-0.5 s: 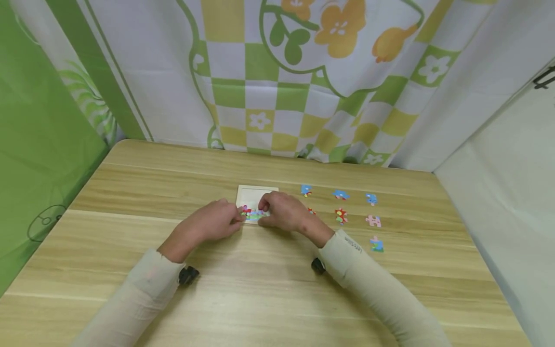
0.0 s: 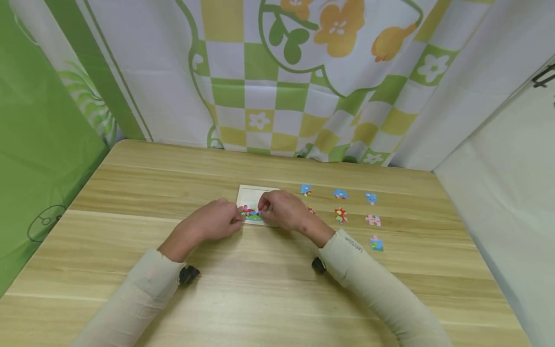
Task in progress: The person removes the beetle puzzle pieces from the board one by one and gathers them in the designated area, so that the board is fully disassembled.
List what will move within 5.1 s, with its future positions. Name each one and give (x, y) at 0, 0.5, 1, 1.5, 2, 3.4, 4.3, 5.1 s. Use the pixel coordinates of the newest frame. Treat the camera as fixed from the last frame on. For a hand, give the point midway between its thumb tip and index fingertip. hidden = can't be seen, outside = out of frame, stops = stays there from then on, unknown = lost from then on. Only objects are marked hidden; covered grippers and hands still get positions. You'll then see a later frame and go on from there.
green and blue puzzle piece: (256, 216) (255, 215) (261, 216) (296, 222) (335, 235) (342, 240) stops
left hand: (240, 222) (240, 224) (240, 225) (239, 225) (241, 227) (246, 223) (247, 214) (248, 212)
right hand: (266, 211) (266, 210) (272, 210) (308, 216) (343, 229) (348, 233) (310, 225) (261, 213)

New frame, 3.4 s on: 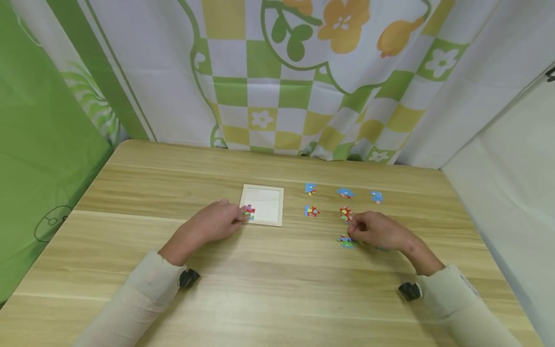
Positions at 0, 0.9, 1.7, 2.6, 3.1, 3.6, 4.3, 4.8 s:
pink and blue corner puzzle piece: (249, 212) (249, 212) (249, 212) (249, 212) (249, 213) (248, 212) (275, 216) (300, 226)
left hand: (249, 223) (250, 214) (251, 211) (251, 212) (251, 211) (251, 211) (246, 217) (246, 218)
right hand: (353, 233) (314, 225) (265, 213) (259, 215) (259, 214) (259, 209) (283, 211) (310, 222)

